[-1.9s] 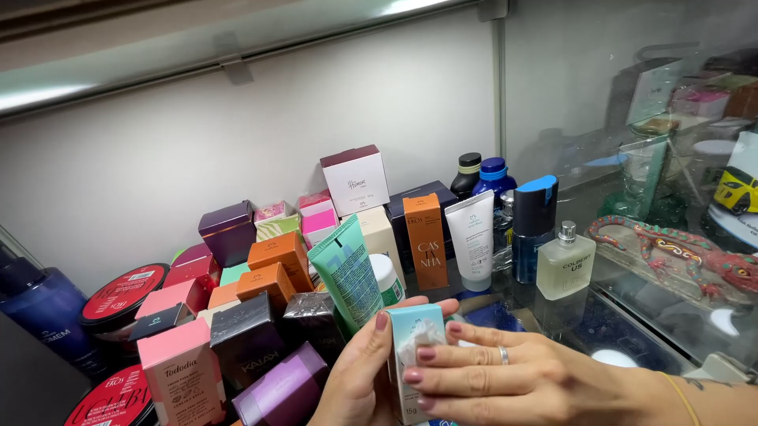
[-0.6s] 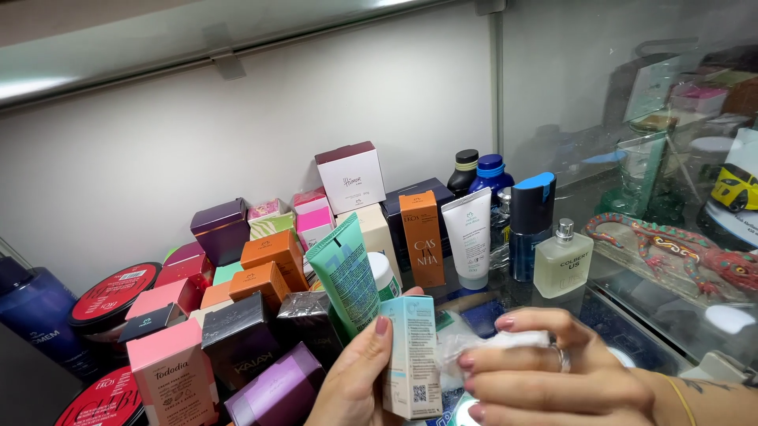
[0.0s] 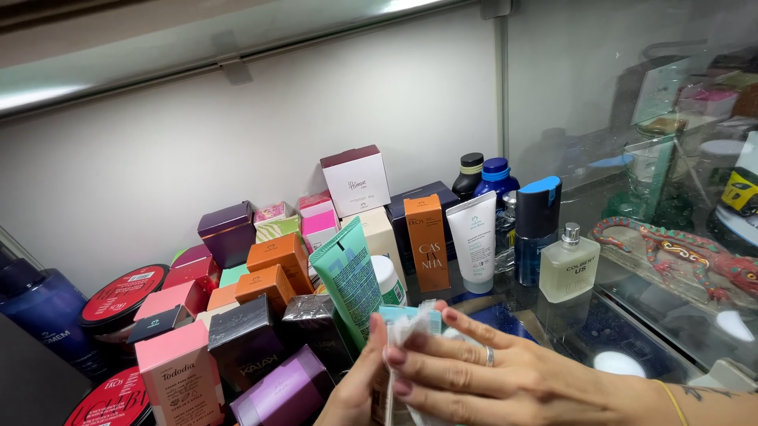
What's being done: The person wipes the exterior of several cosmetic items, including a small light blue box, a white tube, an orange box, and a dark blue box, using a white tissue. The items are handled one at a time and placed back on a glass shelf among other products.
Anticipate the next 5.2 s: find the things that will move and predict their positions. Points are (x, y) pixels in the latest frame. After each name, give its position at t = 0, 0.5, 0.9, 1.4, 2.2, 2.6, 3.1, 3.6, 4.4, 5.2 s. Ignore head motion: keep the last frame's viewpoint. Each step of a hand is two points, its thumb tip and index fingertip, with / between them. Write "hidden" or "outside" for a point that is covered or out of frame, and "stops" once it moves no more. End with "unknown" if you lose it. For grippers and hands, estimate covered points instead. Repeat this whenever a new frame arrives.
small light blue box: (405, 337) (402, 361) (429, 373) (424, 353) (570, 305) (614, 285) (603, 279) stops
white cosmetic tube: (474, 240) (474, 240) (474, 240) (474, 240) (474, 240) (474, 240) (496, 244) (519, 247) (455, 325) (445, 319)
white tissue: (416, 335) (430, 325) (478, 359) (474, 392) hidden hidden hidden hidden hidden (440, 297)
translucent tube cap: (477, 285) (477, 285) (477, 285) (477, 285) hidden hidden hidden hidden (467, 379) hidden
left hand: (377, 314)/(446, 319) (395, 327)/(452, 335) (412, 337)/(457, 312) (443, 352)/(426, 311) (596, 334)/(566, 272) (617, 307)/(594, 262) (570, 211)/(540, 209) (505, 235)/(501, 234) (483, 361)/(440, 294) (473, 368)/(459, 297)
right hand: outside/(404, 392) (477, 390)/(423, 344) (499, 350)/(447, 325) (492, 396)/(452, 367) outside outside outside outside outside (479, 418)/(430, 350)

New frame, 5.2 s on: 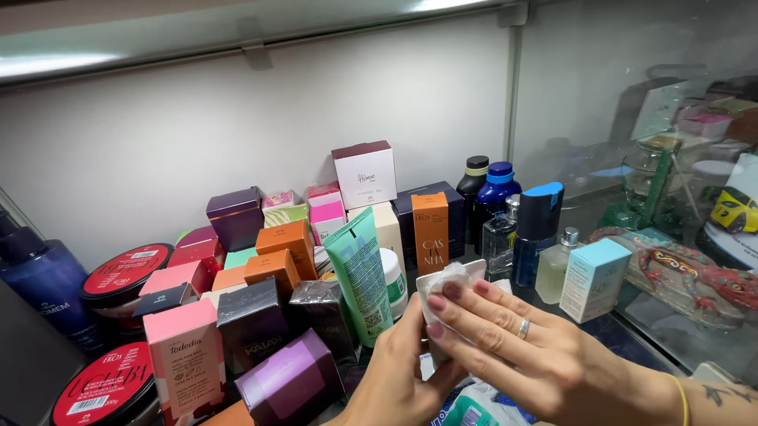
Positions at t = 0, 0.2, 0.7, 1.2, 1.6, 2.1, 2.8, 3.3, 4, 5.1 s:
white cosmetic tube: (448, 308) (468, 289) (457, 299) (440, 280) (452, 296) (451, 320) (456, 310) (472, 333) (467, 354) (456, 341)
white tissue: (449, 282) (439, 287) (437, 308) (453, 301) (471, 329) (493, 363) (552, 317) (551, 334) (553, 356) (604, 320)
translucent tube cap: hidden hidden hidden (449, 359) (468, 366) (490, 337) (523, 292) (515, 321) (515, 338) (545, 288)
left hand: (474, 352)/(464, 286) (466, 356)/(466, 284) (462, 356)/(466, 307) (430, 298)/(452, 265) (437, 297)/(432, 265) (461, 328)/(473, 295) (480, 346)/(428, 274) (472, 346)/(461, 294) (497, 392)/(483, 369) (470, 375)/(478, 312)
right hand: (482, 396)/(436, 332) (481, 381)/(432, 334) (482, 377)/(434, 346) (496, 377)/(447, 342) (523, 406)/(525, 403) (454, 393)/(471, 348) (510, 322)/(503, 266) (521, 344)/(490, 301) (523, 367)/(492, 316) (556, 310)/(544, 265)

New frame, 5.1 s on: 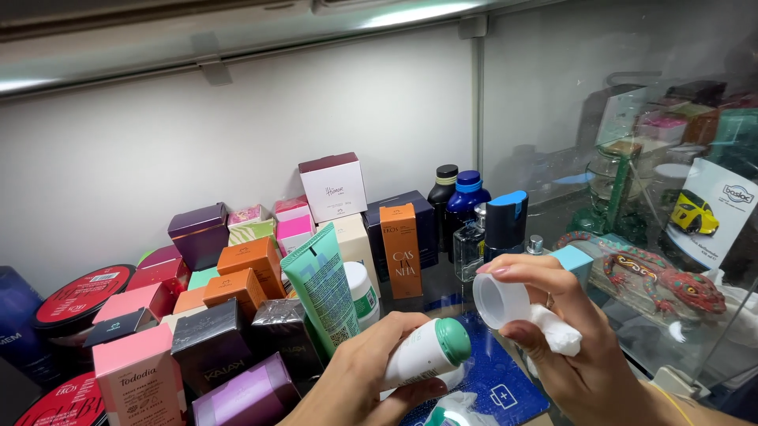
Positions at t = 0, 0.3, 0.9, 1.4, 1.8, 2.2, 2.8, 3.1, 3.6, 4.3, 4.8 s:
white cosmetic tube: (420, 354) (426, 374) (431, 370) (424, 364) (423, 364) (426, 367) (417, 359) stops
white tissue: (554, 331) (555, 335) (537, 384) (529, 368) (541, 367) (531, 352) (565, 381) (587, 378) (537, 372) (519, 353) (513, 344)
translucent tube cap: (501, 299) (500, 303) (476, 359) (483, 351) (498, 345) (492, 319) (503, 334) (525, 338) (474, 328) (460, 331) (461, 330)
left hand: (432, 389)/(440, 324) (425, 421)/(447, 338) (444, 391)/(448, 341) (436, 386)/(439, 334) (439, 387)/(440, 337) (433, 386)/(442, 334) (443, 383)/(435, 326) (440, 381)/(432, 325) (442, 387)/(435, 315) (444, 390)/(445, 361) (447, 386)/(446, 343)
right hand: (510, 322)/(498, 277) (517, 325)/(500, 278) (486, 387)/(466, 346) (461, 411)/(448, 364) (483, 401)/(480, 357) (485, 407)/(454, 342) (526, 356)/(540, 333) (550, 354)/(568, 319) (490, 368)/(483, 319) (494, 341)/(450, 310) (481, 343)/(452, 307)

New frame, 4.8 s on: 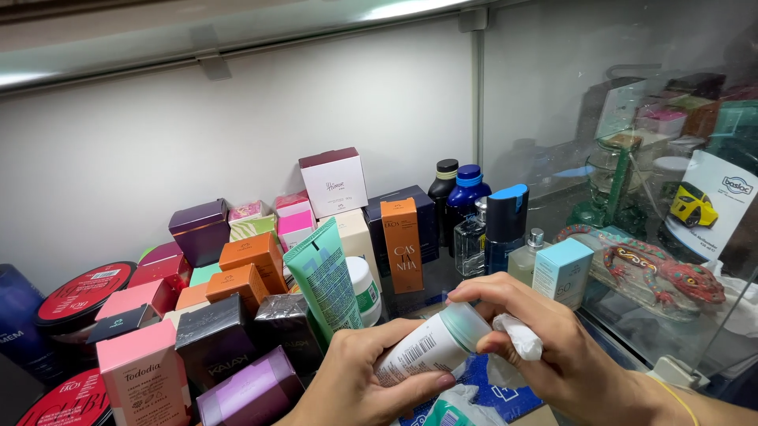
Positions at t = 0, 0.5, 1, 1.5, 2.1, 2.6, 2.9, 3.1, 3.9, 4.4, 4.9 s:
white cosmetic tube: (424, 350) (417, 348) (416, 344) (415, 345) (419, 355) (418, 350) (418, 348) (420, 349) (435, 357) (425, 354) (422, 285)
white tissue: (519, 338) (526, 324) (521, 331) (523, 334) (508, 333) (514, 334) (520, 330) (517, 335) (497, 331) (481, 324) (509, 336)
translucent tube cap: (467, 325) (465, 309) (461, 316) (461, 319) (461, 333) (462, 326) (465, 318) (461, 325) (460, 337) (455, 327) (424, 361)
left hand: (453, 381)/(451, 338) (441, 359)/(451, 355) (444, 364)/(451, 357) (440, 365)/(446, 363) (447, 383)/(443, 347) (444, 366)/(448, 349) (442, 359)/(451, 345) (444, 363)/(451, 348) (434, 380)/(429, 326) (438, 384)/(430, 329) (442, 350)/(386, 244)
right hand: (487, 338)/(457, 303) (491, 319)/(460, 283) (485, 326)/(450, 295) (491, 325)/(451, 295) (480, 334)/(451, 321) (483, 332)/(450, 305) (487, 327)/(455, 298) (483, 332)/(449, 303) (470, 335)/(454, 336) (455, 330)/(444, 334) (472, 270)/(456, 307)

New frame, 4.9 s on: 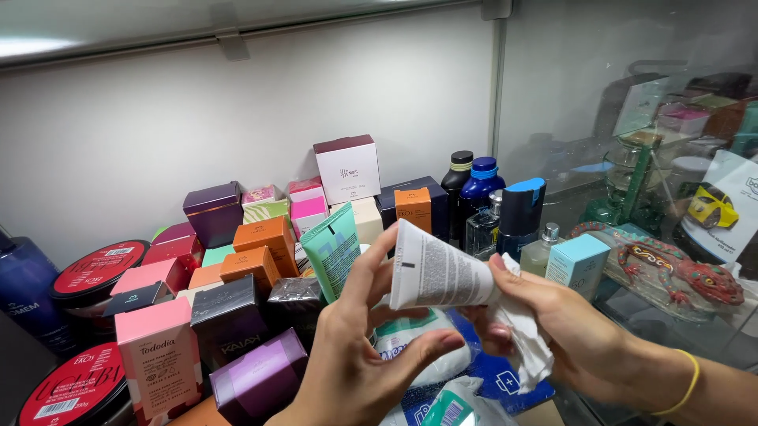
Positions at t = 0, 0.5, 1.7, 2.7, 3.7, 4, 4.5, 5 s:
white cosmetic tube: (438, 273) (407, 315) (396, 301) (396, 293) (405, 371) (408, 352) (394, 289) (410, 296)
white tissue: (523, 329) (512, 268) (431, 279) (415, 300) (431, 286) (441, 270) (428, 312) (427, 354)
translucent tube cap: (437, 349) (400, 388) (390, 379) (382, 392) (409, 385) hidden hidden hidden
left hand: (461, 338)/(406, 230) (393, 281)/(423, 270) (381, 275)/(432, 282) (387, 280)/(426, 278) (379, 282)/(431, 270) (449, 342)/(433, 261) (386, 286)/(407, 250) (397, 291)/(425, 271)
right hand: (488, 261)/(469, 298) (502, 269)/(496, 230) (440, 367)/(396, 329) (442, 387)/(392, 360) (431, 369)/(396, 338) (439, 354)/(406, 305) (446, 398)/(405, 370) outside/(424, 410)

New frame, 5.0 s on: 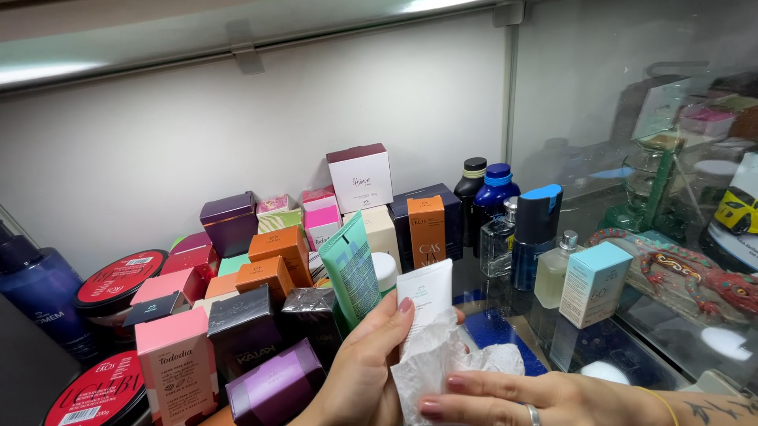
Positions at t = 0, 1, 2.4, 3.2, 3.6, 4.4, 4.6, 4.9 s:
white cosmetic tube: (425, 305) (417, 293) (489, 306) (600, 293) (640, 292) (662, 294) stops
white tissue: (444, 364) (427, 327) outside hidden hidden outside outside outside
left hand: (413, 300)/(440, 280) (387, 305)/(446, 307) (536, 324)/(473, 246) (609, 351)/(573, 299) (668, 351)/(571, 354) (673, 344)/(587, 353) (664, 346)/(583, 353) (617, 344)/(564, 374)
right hand: outside/(441, 422) (464, 420)/(414, 393) outside outside outside outside outside outside

